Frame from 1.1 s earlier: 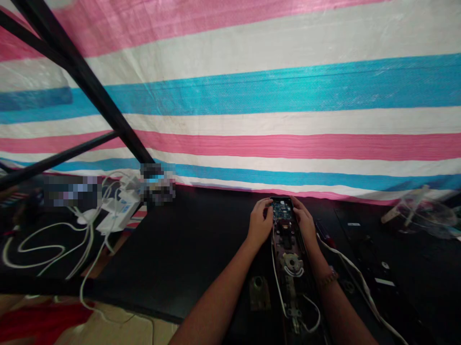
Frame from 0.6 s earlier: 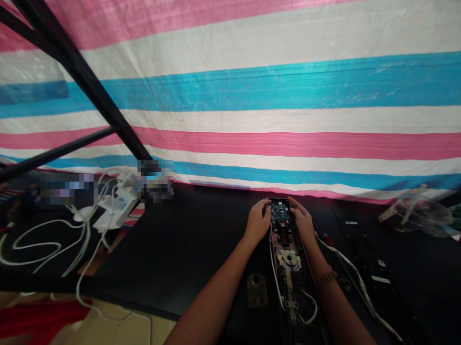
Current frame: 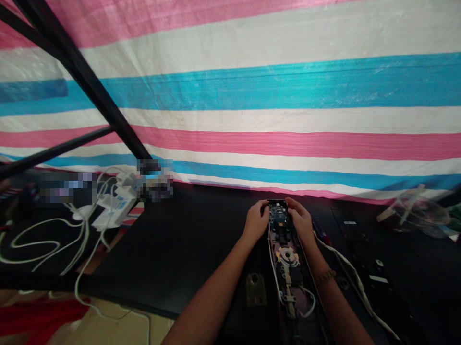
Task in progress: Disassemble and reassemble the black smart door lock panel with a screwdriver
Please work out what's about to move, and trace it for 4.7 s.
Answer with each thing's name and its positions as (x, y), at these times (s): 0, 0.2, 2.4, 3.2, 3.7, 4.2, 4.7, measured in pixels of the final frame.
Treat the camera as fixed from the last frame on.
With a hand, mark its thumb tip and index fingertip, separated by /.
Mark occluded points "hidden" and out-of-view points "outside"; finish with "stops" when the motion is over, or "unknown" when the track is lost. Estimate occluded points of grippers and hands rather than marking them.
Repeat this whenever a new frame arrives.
black smart door lock panel: (288, 256) (288, 257) (291, 273) (287, 255) (288, 259) (290, 269) (291, 276)
right hand: (288, 210)/(286, 201) (289, 210)/(286, 203) (294, 203)/(287, 200) (288, 210)/(285, 200) (291, 207)/(289, 199) (295, 203)/(286, 197) (295, 202)/(285, 200)

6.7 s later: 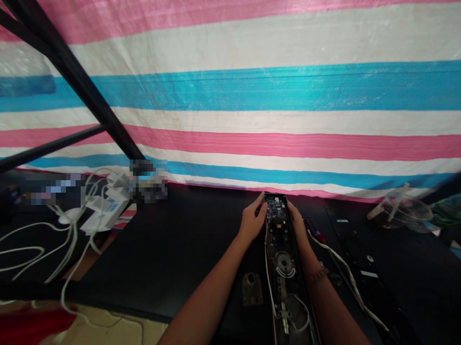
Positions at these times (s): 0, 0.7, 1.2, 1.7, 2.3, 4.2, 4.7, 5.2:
left hand: (265, 205)/(264, 193) (266, 207)/(264, 192) (264, 204)/(262, 195) (263, 204)/(262, 197) (263, 205)/(263, 199) (173, 177)/(163, 175) (252, 199)/(252, 197) (262, 204)/(264, 201)

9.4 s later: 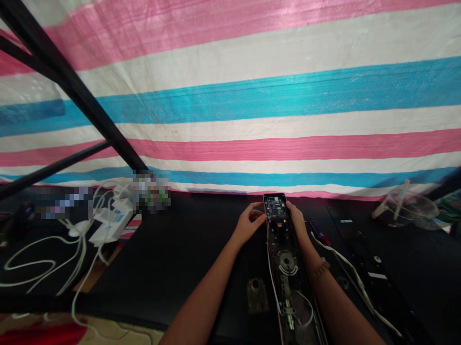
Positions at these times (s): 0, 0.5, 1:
left hand: (267, 216)/(264, 205) (269, 220)/(270, 217) (239, 228)/(241, 229)

